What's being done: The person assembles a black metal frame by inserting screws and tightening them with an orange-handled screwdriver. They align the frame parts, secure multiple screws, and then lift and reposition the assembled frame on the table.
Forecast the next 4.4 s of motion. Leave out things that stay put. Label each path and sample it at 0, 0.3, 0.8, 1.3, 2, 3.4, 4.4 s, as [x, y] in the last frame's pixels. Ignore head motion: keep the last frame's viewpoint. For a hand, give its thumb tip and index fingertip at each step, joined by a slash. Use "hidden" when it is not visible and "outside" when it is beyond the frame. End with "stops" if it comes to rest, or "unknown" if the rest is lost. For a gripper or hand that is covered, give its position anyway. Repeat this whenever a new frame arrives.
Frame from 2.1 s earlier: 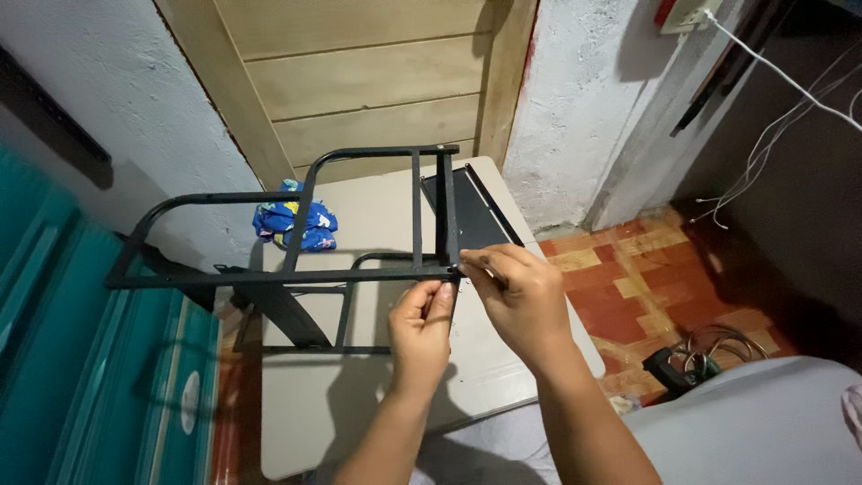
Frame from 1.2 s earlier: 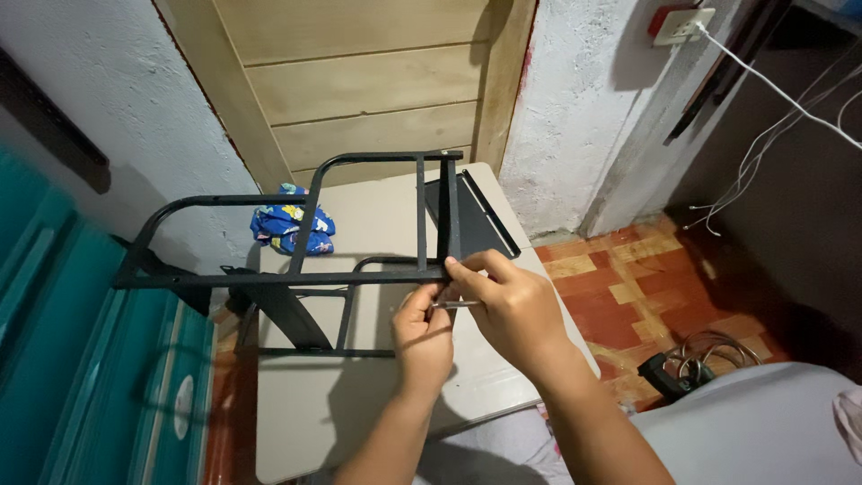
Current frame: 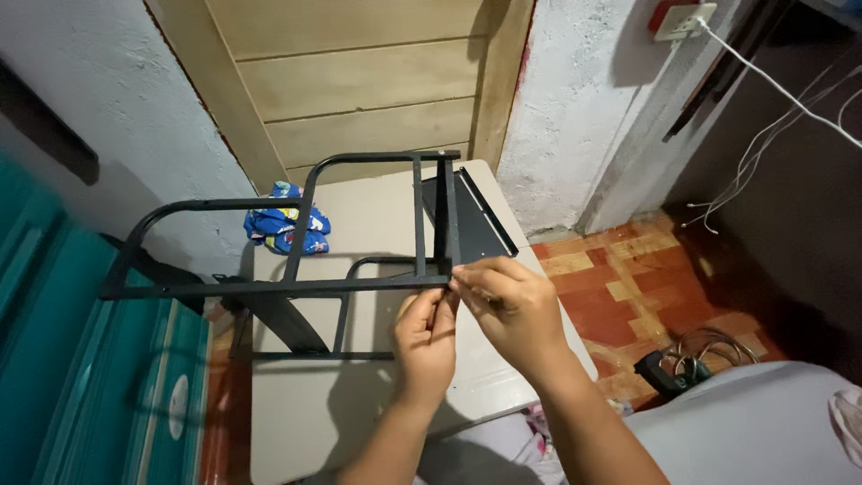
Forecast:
orange-handled screwdriver: [493, 299] [496, 300] [495, 295] [494, 294] [485, 306] [477, 308] [502, 300]
right hand: [457, 283]/[461, 275] [460, 282]/[458, 269] [468, 284]/[458, 269] [471, 287]/[459, 267] [463, 283]/[459, 266] [465, 281]/[454, 254] [469, 277]/[463, 244]

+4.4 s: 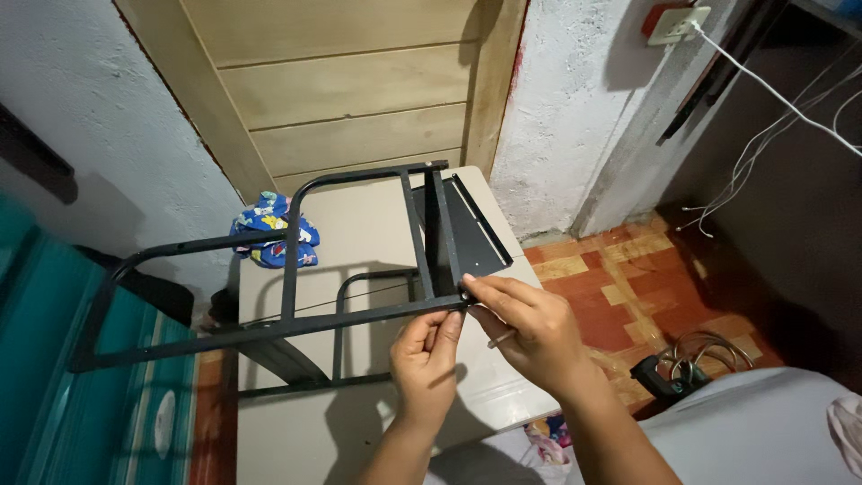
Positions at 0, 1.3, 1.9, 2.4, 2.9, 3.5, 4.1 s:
left hand: [455, 316]/[457, 313] [466, 318]/[467, 312] [461, 320]/[465, 319] [457, 322]/[461, 308] [455, 325]/[455, 310] [422, 344]/[417, 316] [399, 324]/[410, 319]
right hand: [472, 309]/[466, 276] [485, 304]/[463, 291] [476, 309]/[460, 300] stops

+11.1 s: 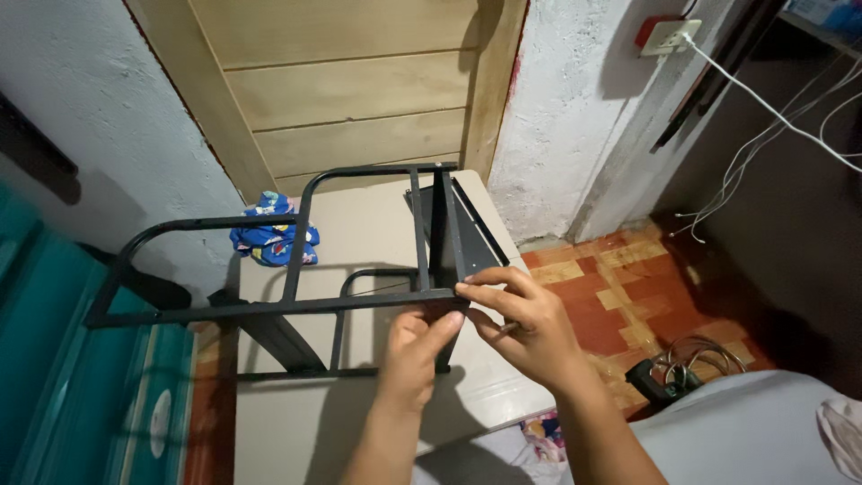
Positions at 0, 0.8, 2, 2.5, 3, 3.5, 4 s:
orange-handled screwdriver: hidden [499, 359] [576, 333] [641, 283] [589, 210] [543, 200] [530, 198]
right hand: [471, 315]/[458, 284] [513, 354]/[503, 325] [560, 339]/[521, 333] [610, 292]/[586, 268] [547, 231]/[531, 225] [509, 221]/[498, 213] [532, 188]/[522, 126]

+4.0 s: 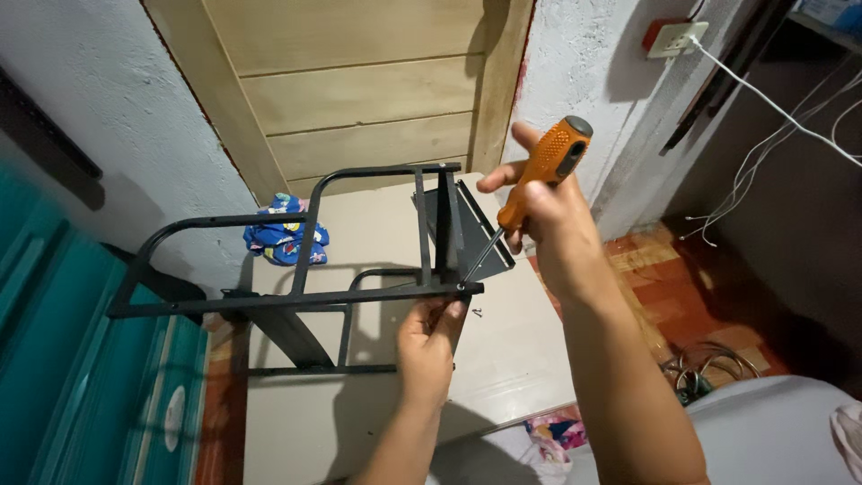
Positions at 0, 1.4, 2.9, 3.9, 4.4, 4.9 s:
orange-handled screwdriver: [528, 193] [491, 187] [480, 182] [497, 214] [487, 201] [486, 184]
right hand: [530, 183]/[521, 124] [457, 199]/[475, 197] [464, 189]/[502, 151] [517, 224]/[484, 181] [490, 217]/[484, 178] [469, 198]/[495, 167]

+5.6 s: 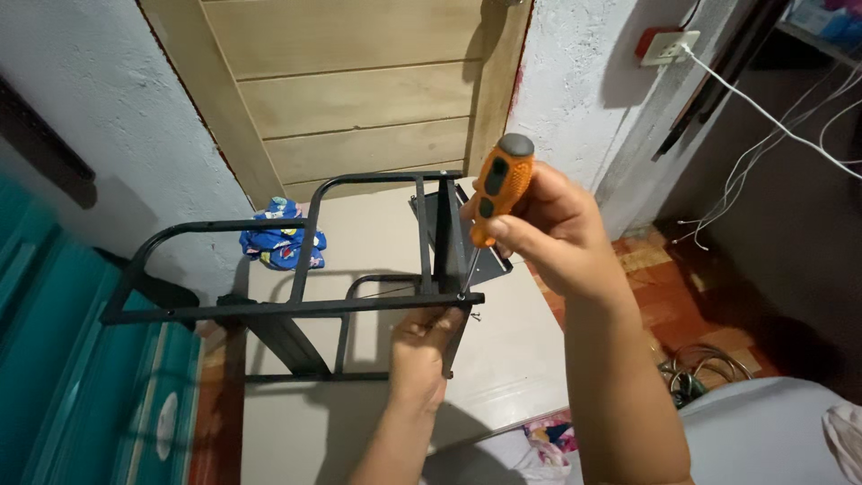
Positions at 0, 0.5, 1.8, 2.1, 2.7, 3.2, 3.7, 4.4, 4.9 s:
orange-handled screwdriver: [493, 206] [510, 211] [481, 205] [488, 212] [481, 210] [475, 208] [488, 205] [518, 203] [513, 202]
left hand: [458, 311]/[455, 299] [457, 314]/[459, 299] [449, 302]/[452, 310] [448, 306]/[452, 308] [443, 317]/[446, 321] [444, 333]/[452, 314] [460, 331]/[454, 315] [453, 314]/[455, 304] [453, 315]/[453, 307]
right hand: [494, 226]/[488, 184] [519, 229]/[496, 200] [460, 225]/[490, 188] [486, 231]/[479, 176] [474, 250]/[457, 224] [466, 258]/[455, 227] [481, 250]/[470, 208] [513, 237]/[502, 200] [505, 239]/[502, 194]

